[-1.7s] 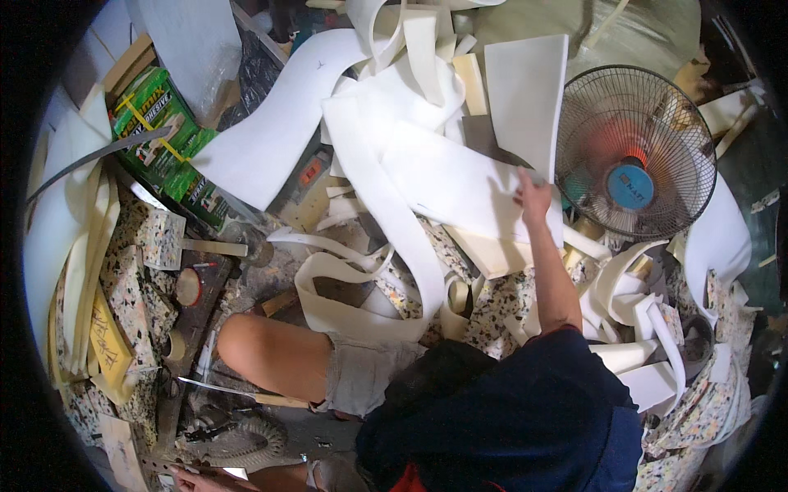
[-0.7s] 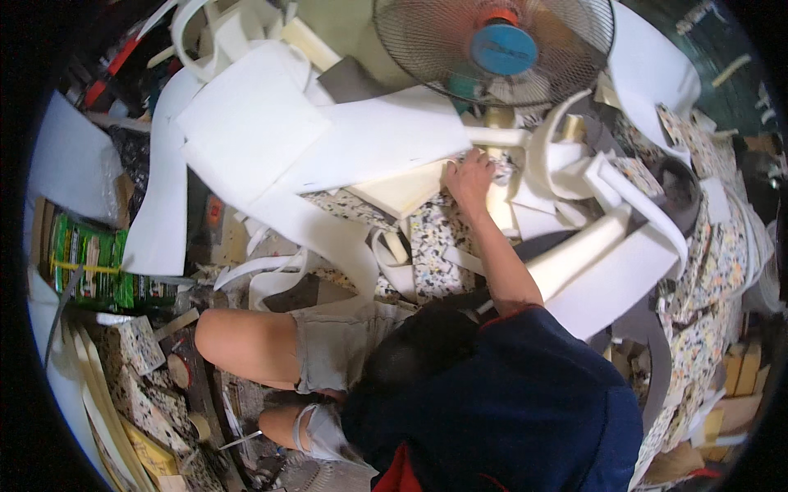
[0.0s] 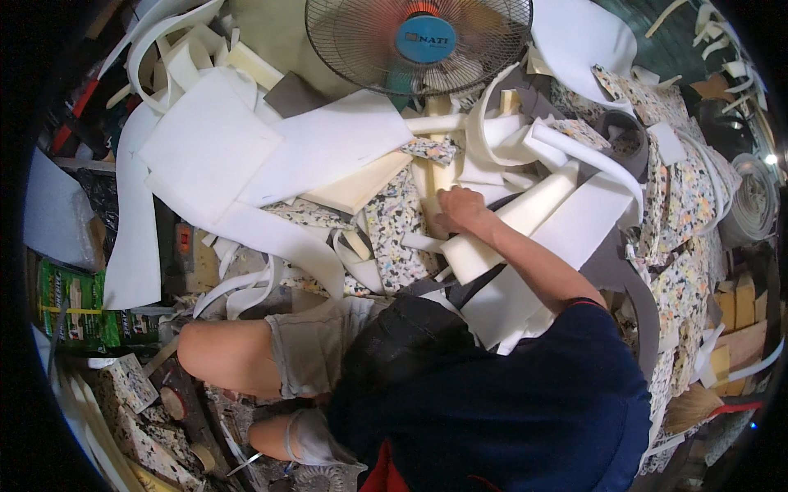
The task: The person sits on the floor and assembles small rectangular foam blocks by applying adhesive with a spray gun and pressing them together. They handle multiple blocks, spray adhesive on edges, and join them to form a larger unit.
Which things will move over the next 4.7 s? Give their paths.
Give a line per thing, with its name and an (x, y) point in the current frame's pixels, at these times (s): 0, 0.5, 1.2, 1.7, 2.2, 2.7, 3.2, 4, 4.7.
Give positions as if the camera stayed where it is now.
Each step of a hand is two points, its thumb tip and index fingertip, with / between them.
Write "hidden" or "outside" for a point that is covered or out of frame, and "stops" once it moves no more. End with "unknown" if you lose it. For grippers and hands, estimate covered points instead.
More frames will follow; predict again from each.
rectangular white foam sheet: (209, 141) (209, 141) (209, 141) (209, 141) (209, 141) (210, 173) (246, 100) (308, 164) (288, 170)
cream rectangular foam slab: (359, 184) (359, 184) (299, 152) (261, 111) (356, 191) (304, 222) stops
wide tapered white foam sheet: (335, 141) (335, 141) (302, 118) (291, 50) (320, 130) (320, 130) (303, 72) (401, 102) (401, 102)
long curved white foam strip: (289, 240) (289, 240) (289, 240) (263, 201) (249, 222) stops
short curled white foam strip: hidden hidden hidden hidden hidden hidden (170, 86) (202, 101) (215, 64)
right hand: (441, 221)/(448, 207) (478, 235)/(482, 221) (309, 130)/(305, 134) (307, 101)/(297, 99) (398, 189)/(408, 195) (255, 222)/(211, 210) (273, 114)/(271, 108) (220, 127)/(218, 117) (357, 239)/(362, 231)

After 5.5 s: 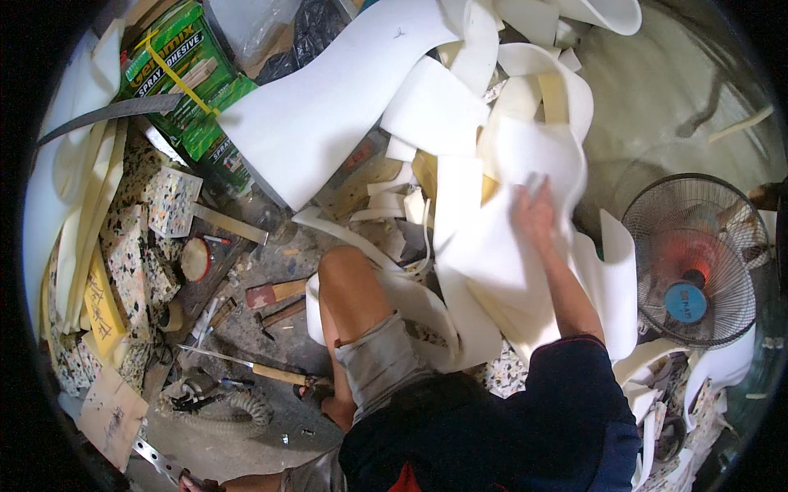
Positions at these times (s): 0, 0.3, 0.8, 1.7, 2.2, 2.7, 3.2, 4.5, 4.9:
speckled foam block with plywood face and metal bar: (113, 416) (114, 415) (114, 434) (121, 463) (145, 472) (149, 474) (166, 460) (227, 471) (242, 476)
long cream foam strip: (507, 111) (507, 111) (513, 104) (392, 228) (380, 327) (362, 358) (232, 422) outside outside
short curled white foam strip: (548, 141) (556, 161) (576, 239) (576, 239) (576, 239) (576, 239) (576, 239) hidden hidden
left hand: (185, 478)/(179, 475) (185, 477)/(185, 477) outside/(189, 488) outside outside outside outside outside outside
right hand: (517, 194)/(546, 177) (536, 212)/(546, 211) (489, 150)/(498, 154) (385, 268)/(370, 252) (351, 343)/(350, 329) (380, 334)/(382, 317) (270, 352)/(249, 327) (223, 466)/(208, 467) (230, 465)/(217, 466)

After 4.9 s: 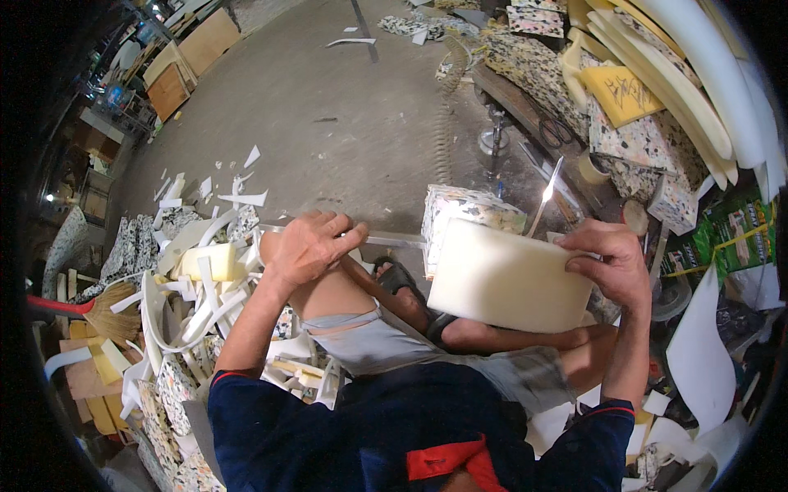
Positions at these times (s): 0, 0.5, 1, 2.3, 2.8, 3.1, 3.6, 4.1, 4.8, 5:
speckled foam block with plywood face and metal bar: (465, 212) (463, 215) (462, 216) (451, 220) (454, 215) (438, 217) (433, 218) (444, 199) (455, 204) (457, 206)
long cream foam strip: (511, 277) (500, 276) (496, 274) (494, 275) (484, 268) (475, 244) (501, 226) (496, 174) (503, 174) (506, 176)
left hand: (339, 250)/(359, 231) (345, 252)/(361, 238) (345, 255)/(361, 240) (338, 256)/(352, 242) (337, 260)/(359, 240) (348, 249)/(362, 235) (348, 249)/(363, 233) (362, 232)/(362, 219) (372, 233)/(370, 218) (372, 235)/(368, 222)
right hand: (567, 269)/(561, 243) (553, 268)/(544, 243) (546, 262)/(537, 236) (534, 260)/(532, 237) (536, 258)/(535, 226) (483, 277)/(509, 215) (430, 271)/(467, 187) (469, 246)/(484, 167) (496, 214)/(489, 180) (498, 213)/(490, 184)

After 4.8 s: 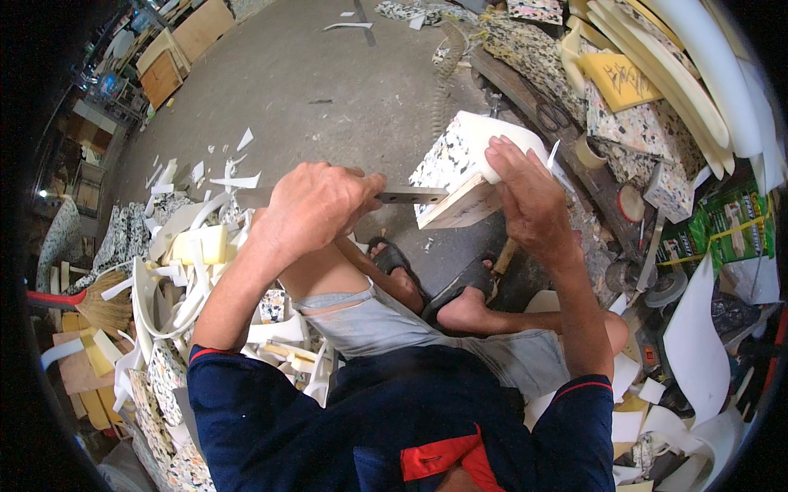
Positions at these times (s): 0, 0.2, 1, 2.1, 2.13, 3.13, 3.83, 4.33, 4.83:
speckled foam block with plywood face and metal bar: (456, 175) (458, 176) (474, 210) (404, 197) (402, 196) (351, 199) (339, 214) stops
long cream foam strip: (505, 145) (506, 148) (532, 183) (471, 171) (469, 172) (391, 134) (396, 140) (395, 141) (390, 145)
long knife with wooden handle: (506, 255) (506, 255) (506, 255) (506, 255) (506, 255) (523, 283) (410, 230) (403, 224) (390, 216)
left hand: (370, 204)/(368, 189) (371, 205)/(366, 192) (358, 216)/(362, 200) (325, 184)/(315, 171) (319, 190)/(309, 177) (311, 228)/(317, 224) (311, 236)/(307, 231) stops
right hand: (497, 186)/(491, 151) (500, 185)/(492, 154) (529, 203)/(533, 133) (389, 147)/(395, 121) (397, 141)/(400, 126) (488, 258)/(500, 255) (420, 221)/(421, 207) (414, 214)/(414, 202) (411, 212)/(411, 201)

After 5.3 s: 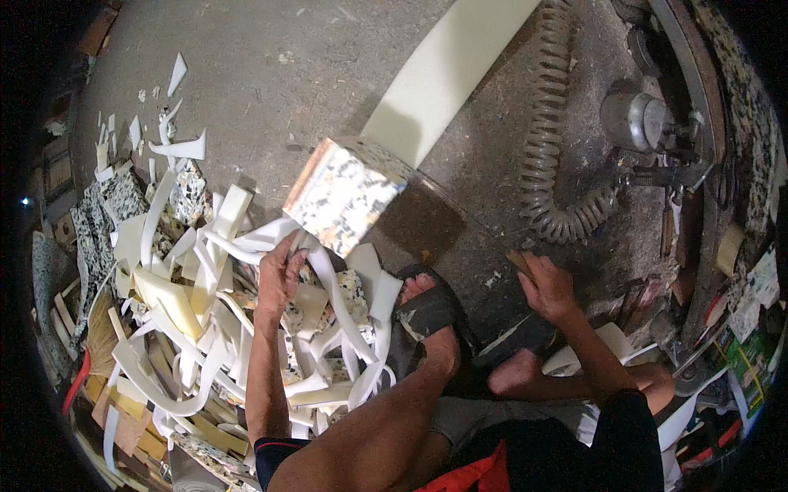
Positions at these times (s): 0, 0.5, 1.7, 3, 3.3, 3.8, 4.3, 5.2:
speckled foam block with plywood face and metal bar: (347, 194) (365, 256) (401, 251) (379, 233) (378, 232) (368, 261) (374, 301) (272, 162)
long cream foam strip: (446, 71) (558, 119) (558, 119) (558, 119) (558, 119) (558, 119) (558, 119) (631, 154)
long knife with wooden handle: (483, 229) (543, 166) (525, 260) (475, 229) (475, 228) (522, 324) (555, 306) (555, 306)
thin cream foam offcut: hidden hidden (406, 184) (412, 178) (413, 179) (400, 192) (393, 195) (406, 221)
left hand: (301, 253)/(297, 234) (285, 301)/(281, 274) (301, 177)/(302, 174) (297, 153)/(304, 140) (295, 153)/(303, 138) (272, 183)/(277, 173) (265, 220)/(266, 208) (224, 257)/(206, 265)
right hand: (521, 278)/(526, 254) (525, 266)/(530, 252) (524, 280)/(530, 252) (504, 261)/(503, 227) (511, 267)/(511, 232) (563, 303)/(565, 276) (399, 199)/(397, 187) (643, 135)/(629, 109)

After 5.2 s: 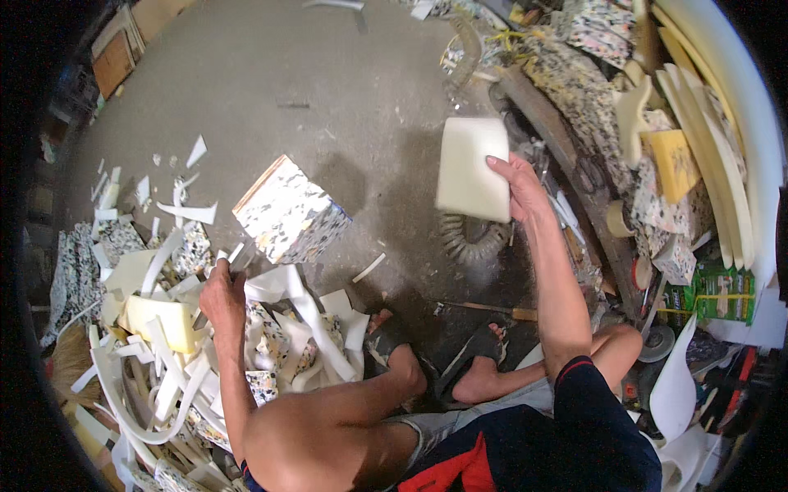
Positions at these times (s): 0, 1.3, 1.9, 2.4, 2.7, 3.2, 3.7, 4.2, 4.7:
speckled foam block with plywood face and metal bar: (289, 212) (383, 269) (382, 289) (384, 294) (386, 299) (382, 301) (410, 315) (442, 295) (444, 295)
long cream foam strip: (474, 169) (658, 360) (641, 395) (626, 388) (634, 395) (648, 379) (654, 314) (610, 340) (632, 319)
left hand: (240, 274)/(226, 276) (262, 335)/(231, 345) (280, 337)/(250, 343) (284, 337)/(253, 344) (286, 340)/(255, 347) (286, 341)/(255, 347) (279, 337)/(250, 346) (288, 338)/(253, 348) (292, 335)/(259, 347)
right hand: (486, 162)/(480, 156) (613, 338)/(623, 274) (586, 369)/(603, 307) (577, 366)/(584, 303) (568, 375)/(585, 313) (551, 371)/(567, 321) (519, 361)/(526, 313) (602, 319)/(583, 267) (586, 319)/(580, 271)

